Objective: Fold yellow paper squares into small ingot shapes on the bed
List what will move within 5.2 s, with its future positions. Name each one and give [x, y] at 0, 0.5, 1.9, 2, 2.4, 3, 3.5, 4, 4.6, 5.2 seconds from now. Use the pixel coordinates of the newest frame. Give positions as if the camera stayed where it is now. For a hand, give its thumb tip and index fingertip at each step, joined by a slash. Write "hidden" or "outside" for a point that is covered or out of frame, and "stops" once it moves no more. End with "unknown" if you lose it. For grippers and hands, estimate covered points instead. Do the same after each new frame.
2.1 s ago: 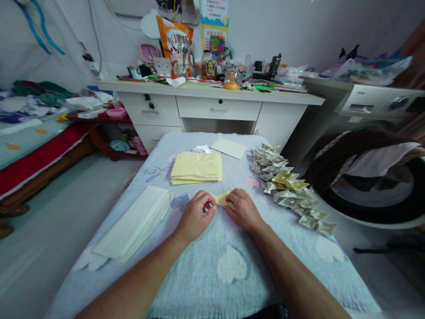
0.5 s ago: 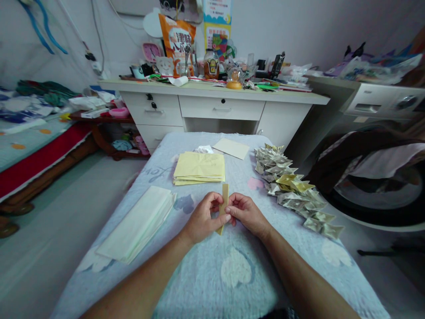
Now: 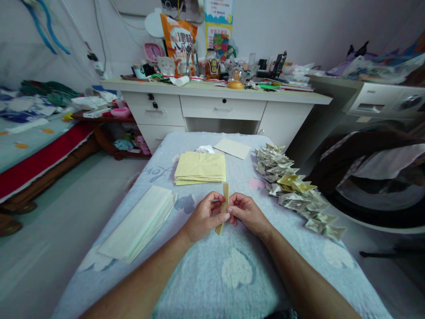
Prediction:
folded yellow paper piece: [224, 208] [225, 207] [226, 210] [226, 210] [225, 209] [223, 214] [227, 217] [225, 214] [224, 215] [223, 211]
left hand: [230, 215]/[224, 204] [227, 213]/[224, 203] [224, 208]/[224, 195] [223, 208]/[225, 196] [224, 204]/[224, 199] [219, 199]/[218, 194] [223, 202]/[222, 203] [221, 200]/[217, 208] [219, 199]/[216, 208] [222, 204]/[220, 203]

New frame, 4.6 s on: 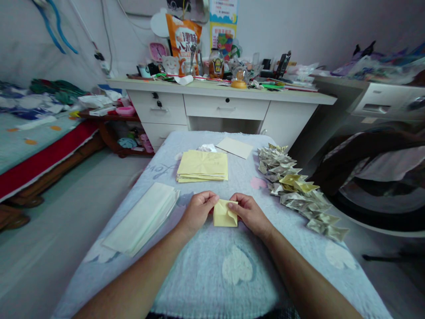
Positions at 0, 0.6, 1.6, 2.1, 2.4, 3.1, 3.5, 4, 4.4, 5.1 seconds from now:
folded yellow paper piece: [225, 213] [224, 208] [225, 209] [223, 209] [223, 210] [223, 210] [223, 206] [224, 207] [225, 203] [225, 203]
left hand: [221, 197]/[218, 205] [223, 201]/[222, 201] [223, 206]/[223, 199] [224, 210]/[226, 204] [225, 210]/[225, 205] [226, 211]/[226, 206] [223, 205]/[223, 204] [224, 203]/[224, 203] [222, 212]/[223, 204] [225, 216]/[224, 213]
right hand: [228, 204]/[231, 209] [228, 203]/[230, 207] [229, 204]/[228, 204] [228, 204]/[227, 204] [228, 204]/[227, 204] [229, 205]/[229, 203] [228, 204]/[229, 205] [229, 202]/[230, 198] [231, 201]/[232, 194] [226, 208]/[227, 194]

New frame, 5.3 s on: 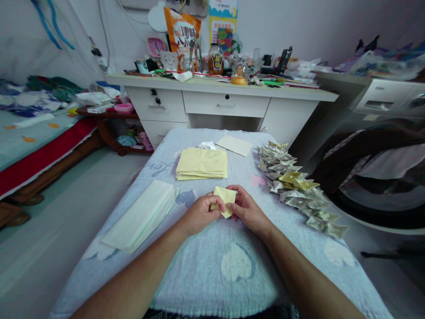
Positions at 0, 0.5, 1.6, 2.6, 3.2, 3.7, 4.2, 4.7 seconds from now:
folded yellow paper piece: [224, 201] [224, 201] [225, 201] [222, 203] [221, 211] [222, 212] [223, 211] [220, 209]
left hand: [223, 214]/[223, 212] [222, 212]/[223, 211] [224, 210]/[222, 210] [224, 205]/[226, 200] [225, 201]/[224, 204] [221, 202]/[220, 206] [223, 202]/[222, 206] [218, 193]/[221, 205]
right hand: [226, 205]/[227, 192] [225, 208]/[225, 194] [225, 215]/[224, 190] [227, 202]/[226, 207] [225, 209]/[227, 206] [227, 206]/[227, 207] [228, 200]/[228, 201] [224, 202]/[229, 208]

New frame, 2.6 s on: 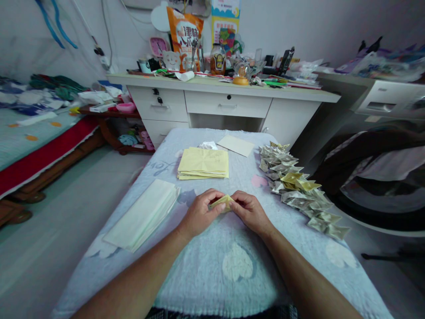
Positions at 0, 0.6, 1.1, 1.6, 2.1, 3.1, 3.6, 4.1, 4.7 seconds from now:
folded yellow paper piece: [223, 203] [223, 211] [223, 212] [225, 211] [222, 209] [227, 211] [230, 209] [228, 208] [228, 206]
left hand: [225, 205]/[227, 200] [226, 201]/[226, 204] [223, 202]/[221, 206] [225, 202]/[223, 206] [219, 193]/[222, 205] [229, 207]/[223, 212] [222, 200]/[222, 205] stops
right hand: [229, 202]/[227, 207] [227, 209]/[229, 206] [228, 206]/[229, 207] [229, 200]/[230, 201] [226, 202]/[230, 208] [229, 201]/[232, 203] stops

